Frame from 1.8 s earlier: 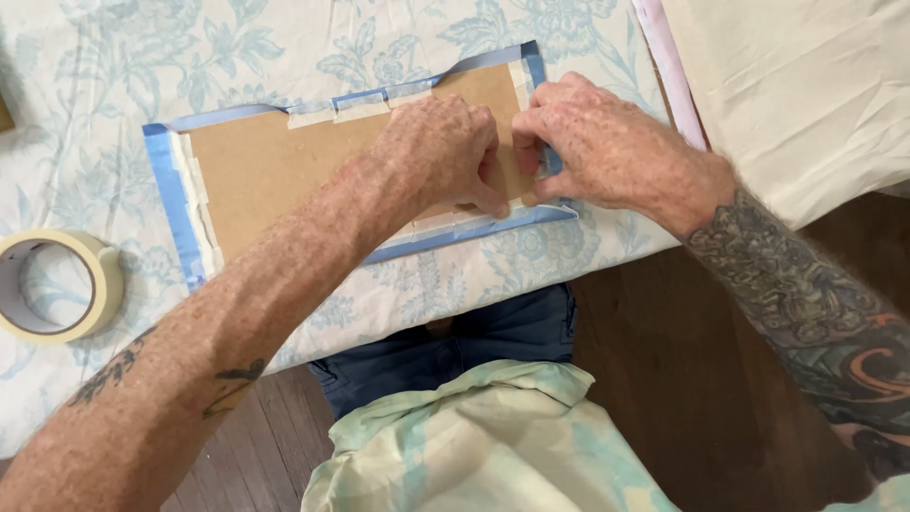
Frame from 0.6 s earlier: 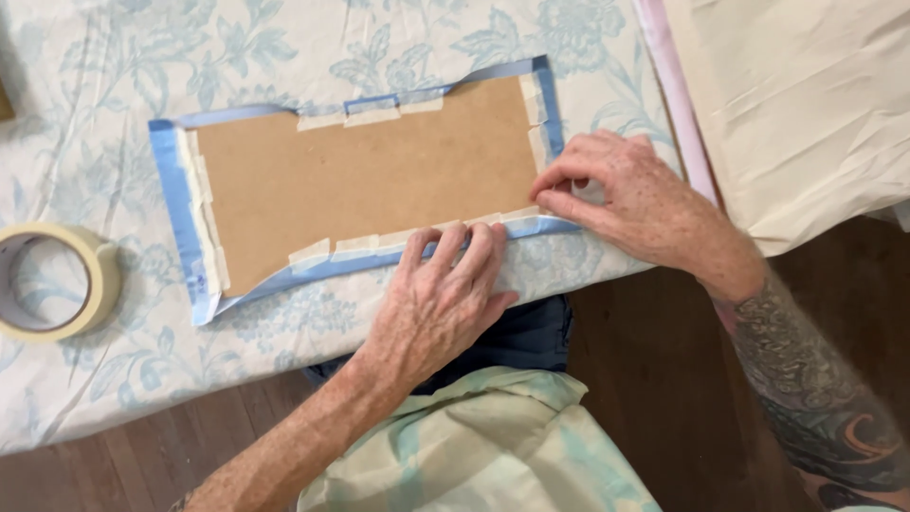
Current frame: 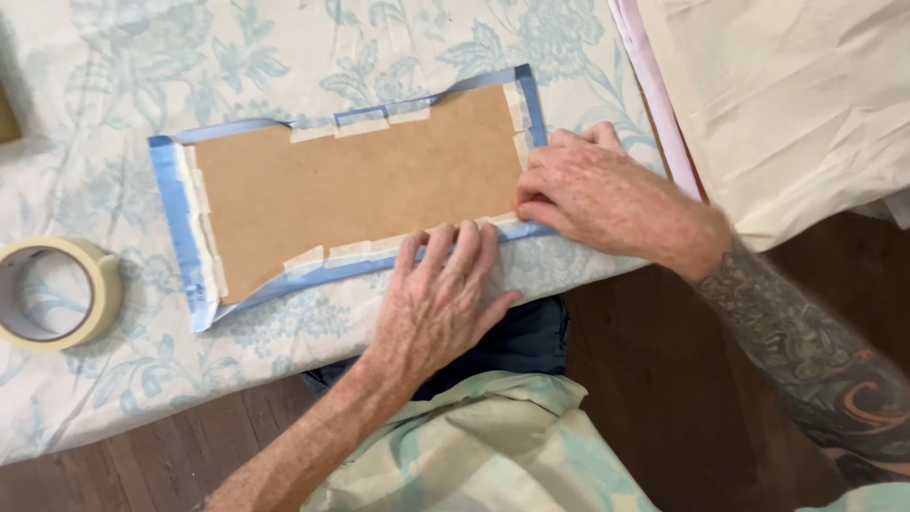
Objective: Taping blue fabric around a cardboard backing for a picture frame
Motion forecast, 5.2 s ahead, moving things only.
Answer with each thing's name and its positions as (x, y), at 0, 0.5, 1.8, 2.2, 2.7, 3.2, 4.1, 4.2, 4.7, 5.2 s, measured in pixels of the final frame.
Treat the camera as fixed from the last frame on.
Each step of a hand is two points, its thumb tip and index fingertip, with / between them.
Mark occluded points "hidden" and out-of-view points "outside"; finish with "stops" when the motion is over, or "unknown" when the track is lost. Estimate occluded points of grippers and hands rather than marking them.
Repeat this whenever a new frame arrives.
cardboard backing wrapped in blue fabric: (361, 191) (360, 189) (338, 168) stops
roll of masking tape: (54, 293) (54, 293) (54, 293) (54, 293) (54, 293) (54, 293) (12, 383) (1, 392) (160, 365) (232, 346)
short strip of masking tape: hidden hidden hidden hidden hidden hidden (157, 325) (155, 330) (281, 325) (288, 340)
left hand: (517, 293)/(484, 228) (420, 252)/(439, 231) (511, 223)/(505, 215) (511, 216)/(499, 216) (506, 221)/(509, 198) (161, 303)/(102, 255) (139, 343)/(145, 308) (139, 361)/(144, 314) (274, 338)/(271, 343) (279, 338)/(289, 340)
right hand: (516, 215)/(540, 224) (489, 92)/(470, 43) (535, 210)/(541, 209) (525, 209)/(534, 204) (555, 210)/(559, 197) (254, 276)/(223, 200) (167, 336)/(136, 313) (152, 354)/(127, 320) (269, 334)/(261, 324) (289, 343)/(282, 334)

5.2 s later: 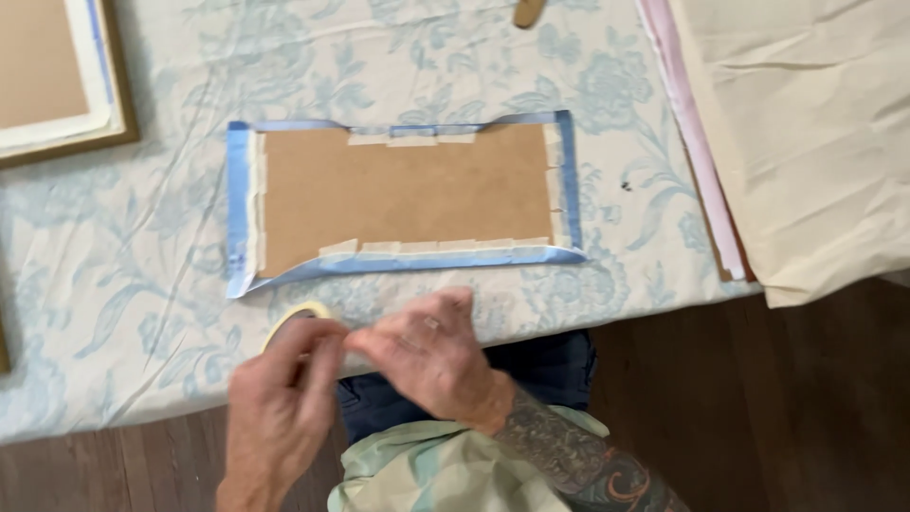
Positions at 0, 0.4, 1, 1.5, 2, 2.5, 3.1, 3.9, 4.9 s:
roll of masking tape: (303, 343) (301, 323) stops
short strip of masking tape: (353, 343) (522, 320) (580, 272) (570, 244) (571, 254) (566, 237) (561, 240) (558, 243) (566, 251)
left hand: (338, 341)/(345, 344) (354, 317)/(356, 277) (575, 301)/(575, 255) (563, 237)/(565, 222) (560, 249)/(575, 234) (552, 226)/(570, 217) (548, 222)/(565, 215) (545, 230)/(563, 219) (559, 248)/(571, 227)
right hand: (354, 345)/(348, 336) (528, 343)/(524, 315) (584, 283)/(588, 270) (577, 243)/(593, 230) (587, 264)/(597, 245) (577, 279)/(592, 240) (574, 253)/(569, 242) (560, 260)/(577, 254) (577, 250)/(580, 243)

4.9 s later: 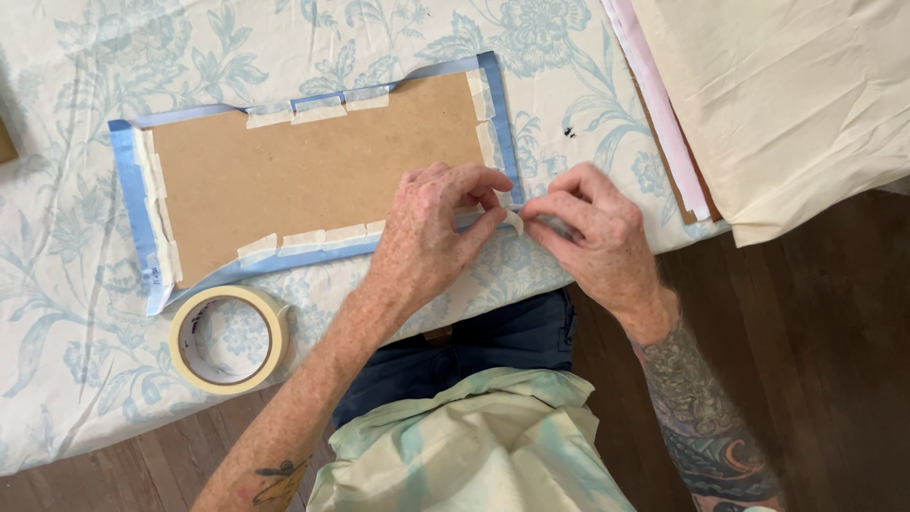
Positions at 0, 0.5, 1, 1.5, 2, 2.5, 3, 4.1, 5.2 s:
left hand: (503, 217)/(511, 192) (501, 212)/(509, 181) (504, 228)/(512, 203) (494, 216)/(507, 191) (492, 213)/(505, 188) (489, 213)/(503, 190) (505, 231)/(501, 204) (493, 212)/(484, 214) (493, 206)/(479, 211)
right hand: (524, 215)/(524, 209) (519, 241)/(537, 210) (527, 225)/(532, 220) (517, 219)/(524, 212) (516, 219)/(523, 212) (519, 213)/(522, 206) (521, 211)/(531, 211) (509, 229)/(518, 205) (512, 210)/(522, 205)

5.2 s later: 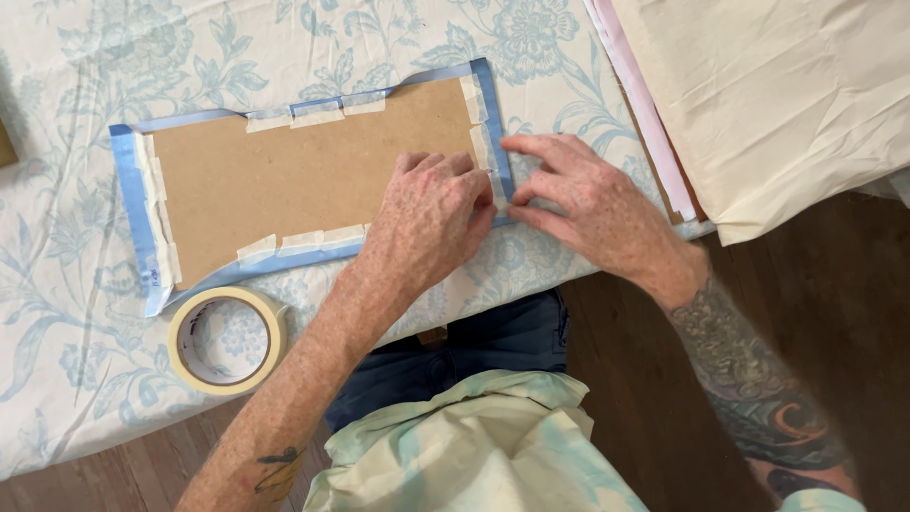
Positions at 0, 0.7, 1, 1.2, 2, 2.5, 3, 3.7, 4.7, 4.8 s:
left hand: (490, 205)/(476, 210) (488, 204)/(472, 201) (486, 202)/(471, 202) (487, 199)/(472, 199) (484, 198)/(471, 199) (484, 194)/(476, 198) (481, 191)/(470, 195) (477, 203)/(460, 212) (481, 229)/(499, 214) (480, 227)/(498, 211)
right hand: (509, 207)/(519, 203) (501, 208)/(519, 203) (502, 206)/(520, 204) (503, 205)/(520, 201) (505, 201)/(528, 203) (502, 201)/(527, 203) (505, 201)/(522, 197) (510, 205)/(515, 180) (552, 211)/(549, 195) (546, 224)/(540, 209)

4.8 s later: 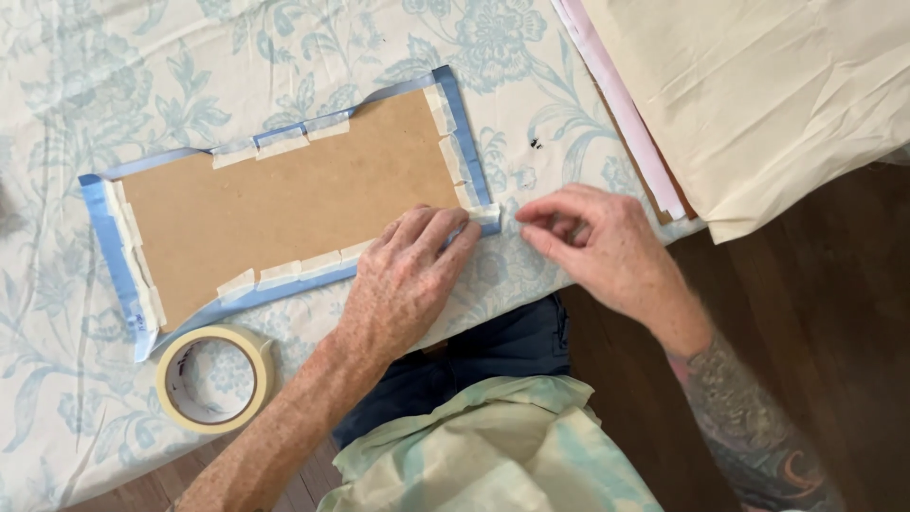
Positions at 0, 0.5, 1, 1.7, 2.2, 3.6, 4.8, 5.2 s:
cardboard backing wrapped in blue fabric: (293, 209) (293, 209) (293, 209) (293, 209) (293, 209) (304, 204) (227, 90) (218, 180)
left hand: (454, 245)/(471, 228) (457, 247)/(463, 245) (464, 261)/(469, 241) (481, 232)/(494, 220) (452, 243)/(461, 218) (149, 333)/(83, 306) outside outside
right hand: (523, 235)/(516, 220) (510, 237)/(504, 213) (496, 230)/(498, 214) (518, 222)/(524, 216) (506, 237)/(503, 218) (509, 230)/(502, 173) outside (494, 131)/(503, 101)

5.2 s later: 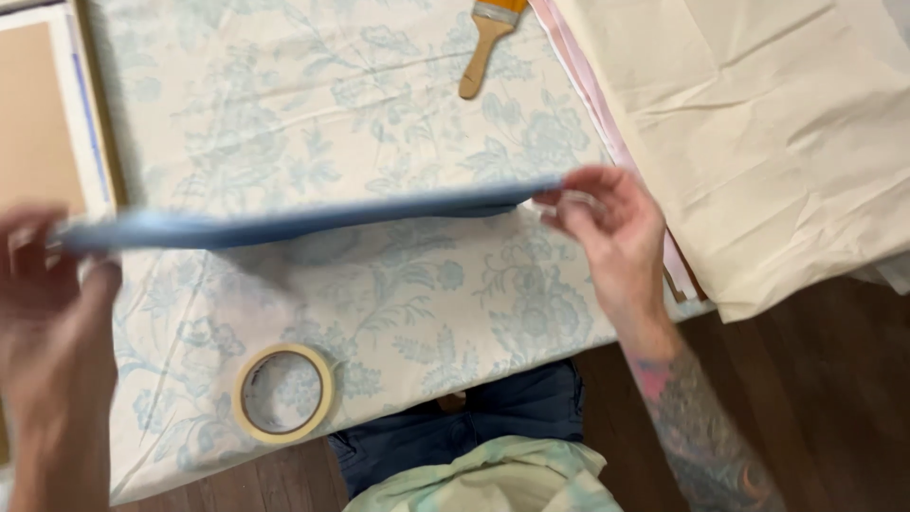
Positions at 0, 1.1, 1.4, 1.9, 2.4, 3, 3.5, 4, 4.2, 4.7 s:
cardboard backing wrapped in blue fabric: (334, 216) (377, 245) stops
left hand: (115, 259)/(63, 222) (497, 306)/(495, 293) (494, 298)/(491, 296) (507, 308)/(505, 289) (509, 294)/(501, 290) (493, 285)/(502, 268) (494, 305)/(485, 311) (513, 309)/(506, 290) (513, 297)/(508, 290) (508, 288)/(495, 292)
right hand: (559, 204)/(567, 184) (531, 291)/(534, 278) (531, 285)/(535, 282) (538, 297)/(537, 290) (533, 290)/(531, 284) (519, 296)/(519, 289) (515, 293)/(512, 288) (528, 296)/(515, 281) (526, 289)/(518, 278) (531, 289)/(542, 284)

